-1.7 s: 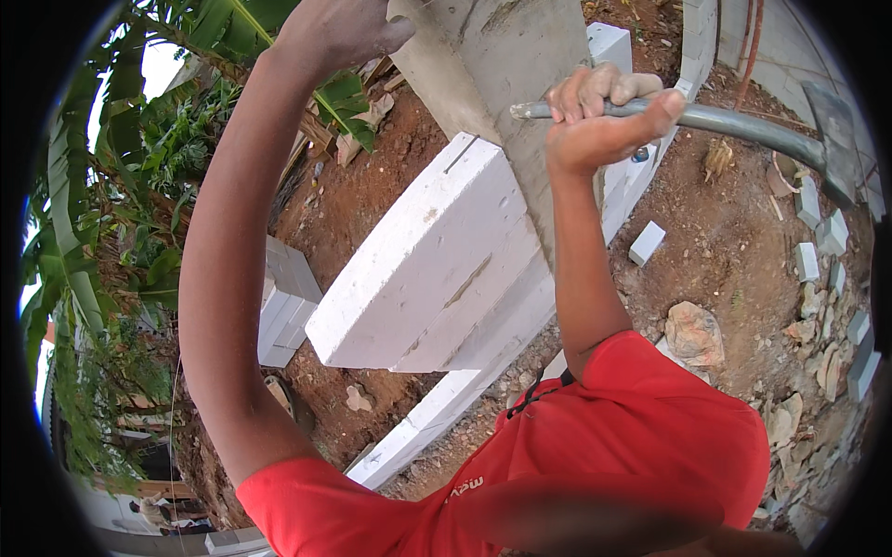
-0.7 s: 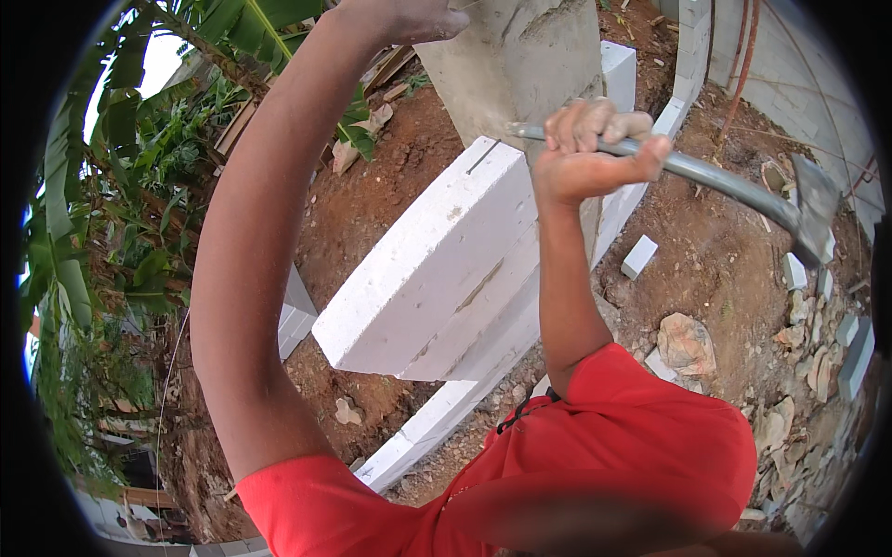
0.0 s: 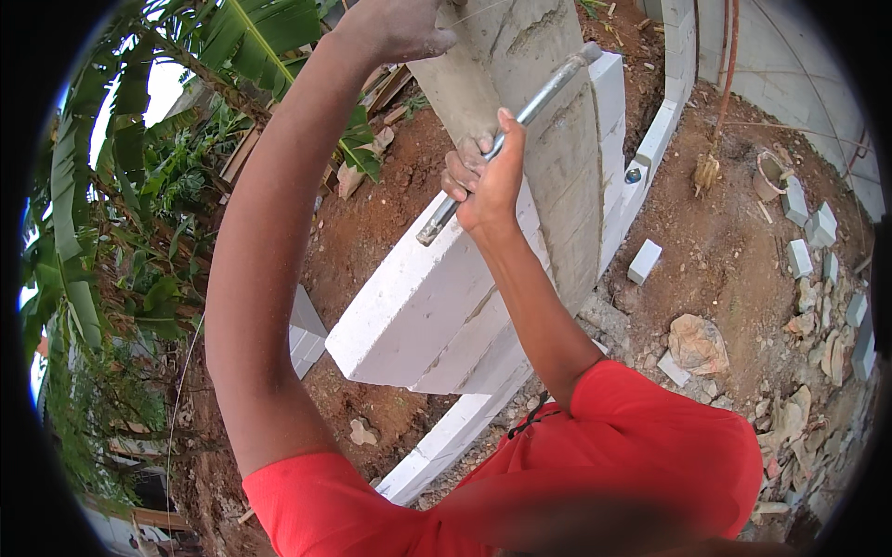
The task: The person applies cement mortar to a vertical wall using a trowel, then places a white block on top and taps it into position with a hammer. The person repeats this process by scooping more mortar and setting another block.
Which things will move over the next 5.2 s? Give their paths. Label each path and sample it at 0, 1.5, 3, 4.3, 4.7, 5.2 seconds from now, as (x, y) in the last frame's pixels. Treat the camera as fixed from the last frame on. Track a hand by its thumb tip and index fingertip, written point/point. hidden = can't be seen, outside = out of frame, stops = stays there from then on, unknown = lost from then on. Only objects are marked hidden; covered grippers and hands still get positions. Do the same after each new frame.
metal-handled hatchet hammer: (530, 111) (556, 117) hidden (722, 225) (701, 220) (698, 218)
left hand: (434, 27)/outside (434, 40)/outside (560, 82)/(557, 67) (555, 72)/(543, 45) (560, 54)/(549, 24) (553, 60)/(534, 39)
right hand: (512, 106)/(491, 147) (481, 141)/(497, 175) (666, 435)/(671, 431) (721, 234)/(726, 240) (704, 230)/(709, 236) (706, 226)/(711, 232)

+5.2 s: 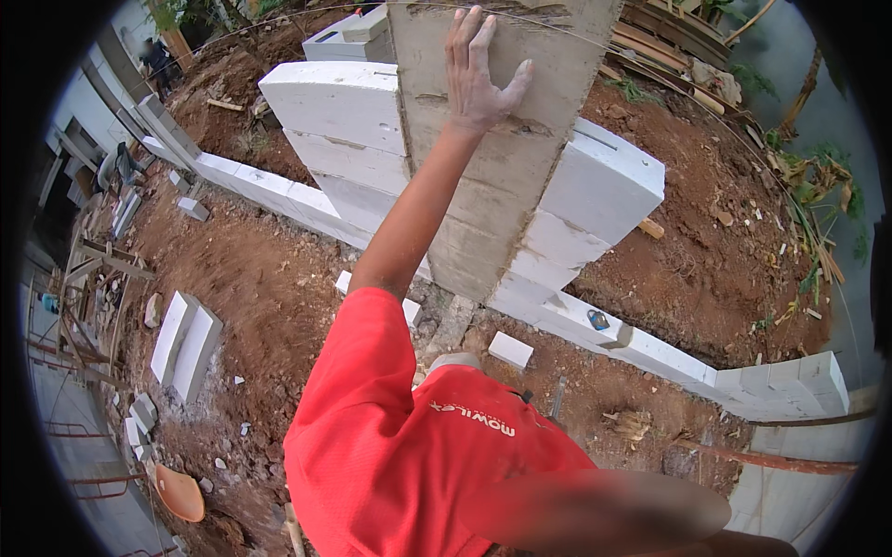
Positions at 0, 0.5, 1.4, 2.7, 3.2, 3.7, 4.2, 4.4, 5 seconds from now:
metal-handled hatchet hammer: (556, 404) (528, 272) (559, 199) (637, 93) (633, 89) (590, 28) (565, 4) (629, 39) (607, 13)
left hand: (532, 65)/(495, 17) (546, 75)/(517, 23) (547, 74)/(515, 24) (465, 10)/(378, 20) outside outside outside outside outside
right hand: (545, 415)/(542, 423) (545, 403)/(541, 412) (543, 400)/(540, 410) (571, 312)/(575, 329) (595, 257)/(603, 276) (614, 70)/(647, 84) (585, 44)/(616, 61) (621, 55)/(636, 62) (649, 52)/(663, 59)

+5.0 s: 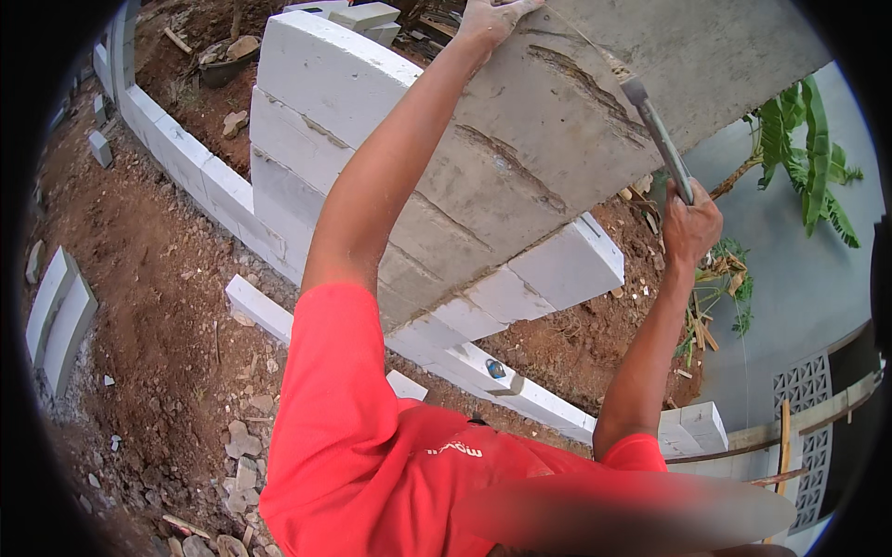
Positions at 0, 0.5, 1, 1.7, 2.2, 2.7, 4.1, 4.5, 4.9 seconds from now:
metal-handled hatchet hammer: (658, 135) (712, 193) (699, 249) (714, 238) (662, 190) (670, 172) (659, 179) (662, 184) (666, 199)
left hand: outside outside outside outside (541, 4)/(543, 8) outside outside stops
right hand: (675, 179)/(679, 186) (682, 183)/(684, 199) (677, 193)/(682, 214) (685, 205)/(681, 215) (664, 218)/(668, 229) (678, 212)/(680, 219) (662, 220)/(664, 224) (667, 220)/(669, 236) (670, 222)/(675, 240)

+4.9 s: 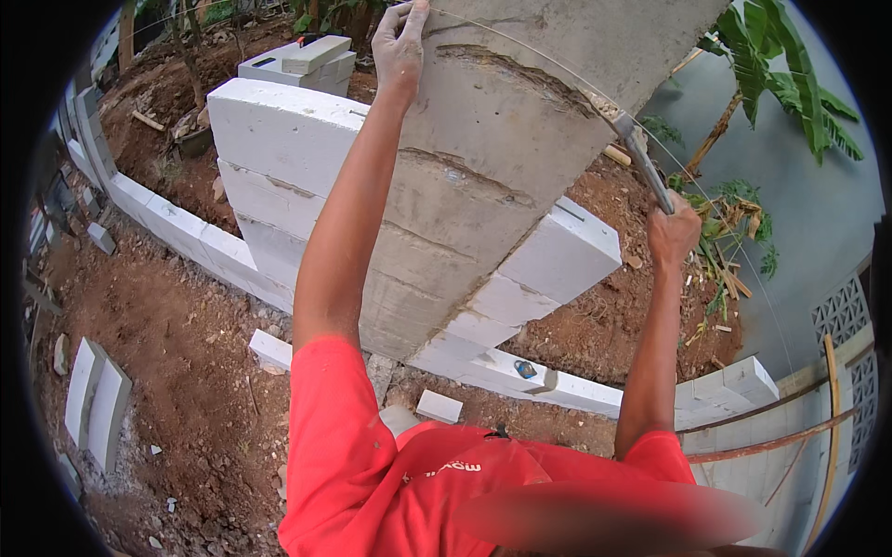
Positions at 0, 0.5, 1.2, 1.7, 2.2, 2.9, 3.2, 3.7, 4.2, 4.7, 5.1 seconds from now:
metal-handled hatchet hammer: (645, 164) (686, 212) (594, 395) (534, 467) (531, 457) (518, 474) (522, 445) (506, 439) (500, 485) (465, 546) (482, 545)
left hand: (418, 2)/outside (416, 6)/(424, 2) (472, 110)/(442, 75) (519, 119)/(516, 79) (518, 118)/(510, 75) (507, 112)/(499, 73) (517, 120)/(502, 73) (509, 116)/(487, 68) (596, 203)/(579, 158) (533, 397)/(549, 400) (425, 422)/(418, 420)
right hand: (656, 188)/(666, 207) (667, 196)/(670, 207) (594, 397)/(592, 406) (529, 466)/(531, 479) (522, 465)/(524, 477) (508, 479)/(512, 492) (511, 455)/(519, 467) (508, 447)/(517, 460) (493, 490)/(493, 501) (459, 542)/(454, 543) (481, 541)/(475, 544)

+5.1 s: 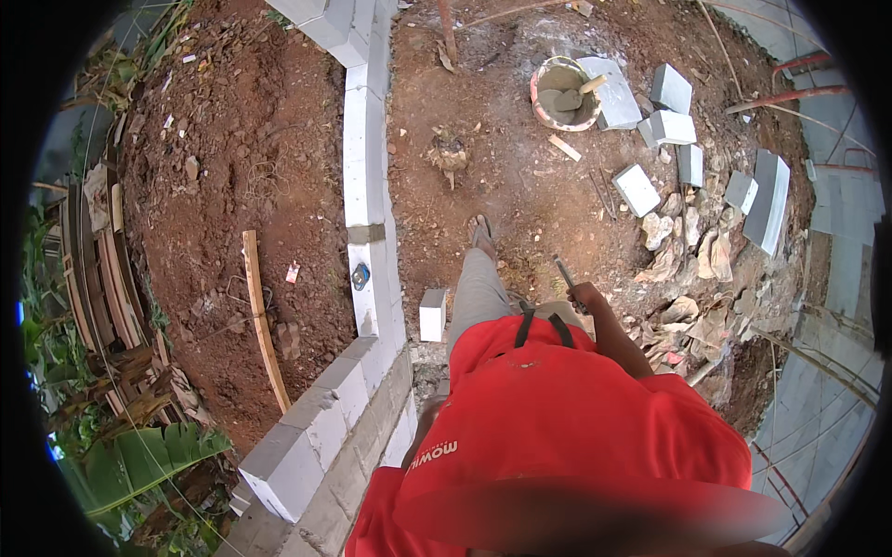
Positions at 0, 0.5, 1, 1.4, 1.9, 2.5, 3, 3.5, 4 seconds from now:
metal-handled hatchet hammer: (571, 284) (625, 211) (635, 182) stops
pink mortar bucket: (564, 95) (564, 95) (564, 95) (564, 95) (562, 98) (531, 110) (481, 167) (639, 290) (668, 313)
wooden-handled trowel: (577, 95) (577, 95) (577, 95) (577, 95) (573, 97) (568, 100) (516, 133) (533, 182) (474, 196)
left hand: (448, 398)/(449, 394) (372, 111)/(368, 110) (511, 309)/(503, 312) (540, 207)/(537, 214) (559, 125)/(534, 140) (560, 125)/(551, 123) (505, 144)/(487, 139) (527, 286)/(528, 303) (560, 331)/(555, 338)
right hand: (565, 294)/(569, 304) (618, 215)/(625, 211) (663, 152)/(661, 157) (613, 102)/(620, 105) (597, 101)/(610, 105) (594, 125)/(590, 125) (530, 143)/(504, 135) (539, 165)/(501, 171) (492, 173)/(457, 177)

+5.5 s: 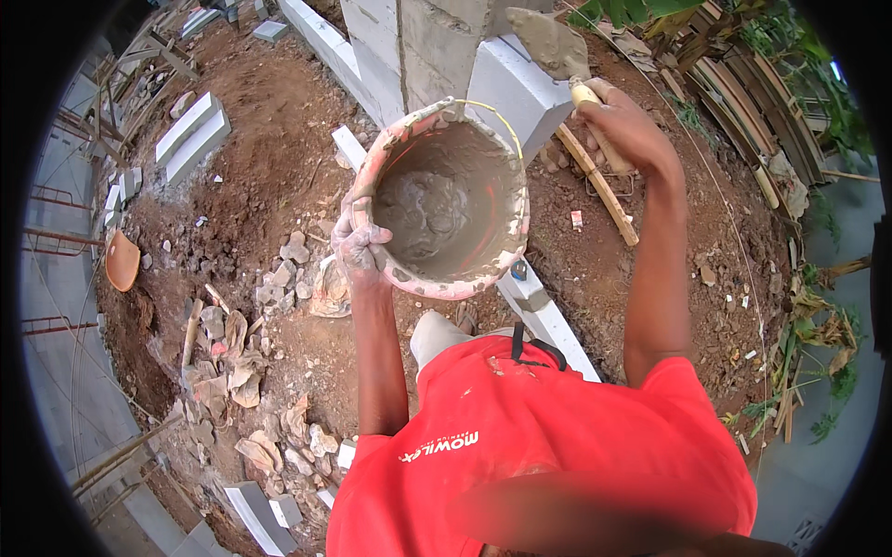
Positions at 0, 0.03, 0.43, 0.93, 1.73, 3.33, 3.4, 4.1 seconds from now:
pink mortar bucket: (439, 202) (437, 206) (391, 269) (392, 265) (391, 252) (409, 243) (409, 251) (390, 214)
wooden-handled trowel: (563, 63) (558, 61) (551, 59) (584, 83) (583, 66) (615, 66) (604, 72) (443, 201)
left hand: (378, 238)/(368, 181) (379, 245)/(369, 188) (361, 294)/(355, 280) (361, 290)/(355, 277) (357, 274)/(353, 258) (390, 269)/(386, 261) (388, 275)/(384, 270) (369, 224)/(362, 227)
right hand: (578, 118)/(566, 107) (574, 112)/(565, 100) (572, 98)/(573, 86) (594, 131)/(603, 113) (602, 93)/(606, 96) (616, 121)/(618, 96) (613, 134)/(612, 110) (453, 220)/(454, 208)

